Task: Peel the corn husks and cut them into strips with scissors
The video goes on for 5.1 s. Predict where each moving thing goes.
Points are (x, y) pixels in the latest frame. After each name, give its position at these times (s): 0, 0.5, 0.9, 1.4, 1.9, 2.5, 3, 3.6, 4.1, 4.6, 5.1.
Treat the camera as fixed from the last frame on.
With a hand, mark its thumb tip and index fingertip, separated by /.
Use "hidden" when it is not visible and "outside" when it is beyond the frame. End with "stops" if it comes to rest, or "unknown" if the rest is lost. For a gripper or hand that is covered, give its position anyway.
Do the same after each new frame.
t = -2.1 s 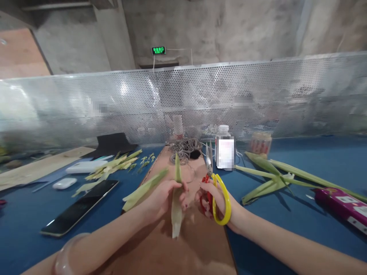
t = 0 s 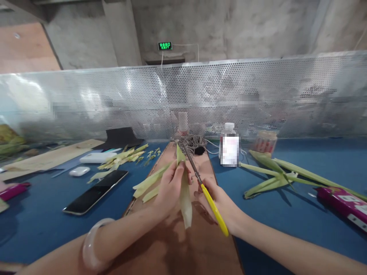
long tapered corn husk: (184, 187) (184, 189) (185, 191) (186, 192) (187, 194) (186, 195) (185, 196) (184, 198) stops
left hand: (185, 162)/(189, 171) (186, 163)/(189, 173) (185, 163)/(190, 174) (186, 165)/(190, 176) (185, 166)/(189, 172) (185, 166)/(187, 176) (186, 166)/(187, 179) (186, 167)/(187, 181) stops

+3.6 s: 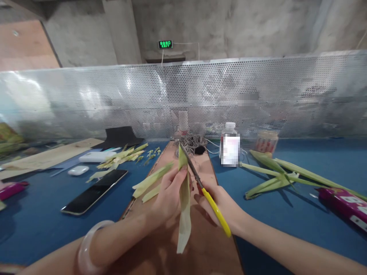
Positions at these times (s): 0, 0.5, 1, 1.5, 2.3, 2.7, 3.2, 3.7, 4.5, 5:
red and yellow scissors: (204, 190) (204, 191) (204, 191) (204, 191) (204, 191) (205, 191) (219, 182) (225, 179) (211, 184) (208, 188)
long tapered corn husk: (185, 199) (184, 199) (185, 199) (184, 200) (184, 201) (185, 201) (185, 210) (191, 199) (195, 179) (192, 175)
left hand: (187, 167)/(188, 181) (187, 167)/(188, 183) (188, 168)/(189, 185) (187, 167)/(188, 183) (187, 168)/(188, 187) (189, 168)/(189, 189) (198, 179)/(206, 198) (191, 168)/(201, 174) (195, 171)/(195, 169) (192, 168)/(192, 168)
right hand: (197, 194)/(198, 200) (197, 195)/(197, 200) (197, 196)/(197, 200) (196, 196)/(198, 201) (199, 195)/(197, 201) (198, 194)/(195, 201) (205, 179)/(207, 188) (213, 175)/(218, 184) (201, 185)/(201, 190) (198, 192)/(196, 190)

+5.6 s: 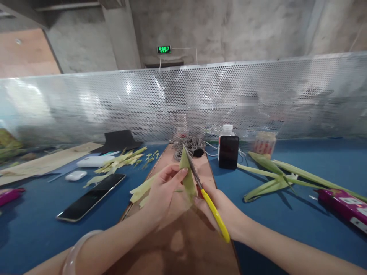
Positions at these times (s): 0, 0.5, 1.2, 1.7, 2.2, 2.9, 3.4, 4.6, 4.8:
long tapered corn husk: (188, 179) (187, 180) (185, 181) (185, 181) (185, 181) (185, 181) (186, 184) (185, 185) (184, 188)
left hand: (186, 171)/(185, 173) (182, 168)/(180, 173) (180, 167)/(177, 173) (180, 166)/(177, 174) (181, 168)/(179, 174) (180, 168)/(177, 174) (182, 169)/(178, 174) (182, 170)/(179, 176) (181, 170)/(182, 173)
right hand: (194, 200)/(197, 199) (192, 199)/(195, 202) (192, 202)/(197, 204) (191, 201)/(196, 204) (193, 202)/(197, 206) (193, 201)/(195, 204) (191, 203)/(195, 205) (191, 200)/(198, 207) (192, 200)/(200, 206)

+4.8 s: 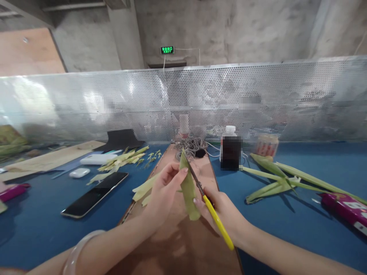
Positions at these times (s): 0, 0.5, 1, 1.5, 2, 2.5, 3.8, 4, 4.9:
long tapered corn husk: (188, 188) (185, 192) (186, 192) (186, 194) (187, 196) (186, 196) (187, 198) (187, 199) (186, 202)
left hand: (185, 170)/(186, 173) (185, 167)/(185, 173) (188, 170)/(185, 178) (187, 171)/(186, 177) (189, 172)/(188, 179) stops

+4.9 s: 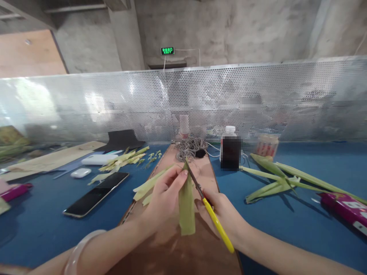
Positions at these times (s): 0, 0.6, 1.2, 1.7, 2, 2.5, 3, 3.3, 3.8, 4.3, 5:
red and yellow scissors: (205, 201) (206, 201) (206, 201) (220, 179) (220, 184) (224, 166) (233, 179) (233, 181) (238, 183) stops
long tapered corn husk: (186, 201) (186, 204) (186, 207) (187, 198) (184, 191) (150, 176) (158, 184) (154, 192) (155, 186) (144, 187) (143, 178)
pale green corn husk strips: (148, 188) (148, 188) (148, 188) (148, 188) (148, 188) (148, 188) (148, 188) (144, 190) (130, 199) (115, 209) (109, 200)
small green husk trimmings: hidden hidden hidden hidden (187, 190) (187, 190) (187, 190) (187, 190) (165, 210) (148, 226) (151, 225)
left hand: (187, 172)/(188, 180) (188, 174)/(183, 187) (189, 176)/(185, 190) (186, 171)/(185, 176) (185, 169)/(184, 168) (161, 159)/(169, 152) (165, 171)/(173, 165) (170, 172)/(168, 156) (162, 182)/(170, 161) (154, 178)/(159, 167) (147, 172)/(153, 162)
right hand: (197, 200)/(200, 210) (197, 200)/(198, 209) (196, 200)/(198, 209) (210, 181)/(216, 186) (211, 182)/(217, 185) (223, 171)/(228, 166) (231, 178)/(238, 180) (230, 177)/(235, 177) (173, 215)/(175, 189) (152, 204)/(163, 202) (175, 235)/(190, 201)

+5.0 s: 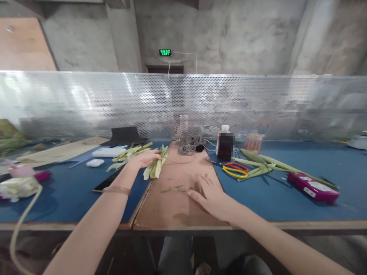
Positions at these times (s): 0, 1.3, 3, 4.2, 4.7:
long tapered corn husk: (158, 163) (154, 163) (158, 164) (163, 160) (166, 158)
pale green corn husk strips: (152, 167) (147, 168) (149, 175) (167, 154) (172, 148)
left hand: (161, 159)/(165, 152) (161, 148)/(164, 149) (165, 155)/(167, 155) (166, 141)/(165, 145) (167, 137)/(170, 141)
right hand: (192, 190)/(198, 175) (146, 208)/(146, 200) outside unknown

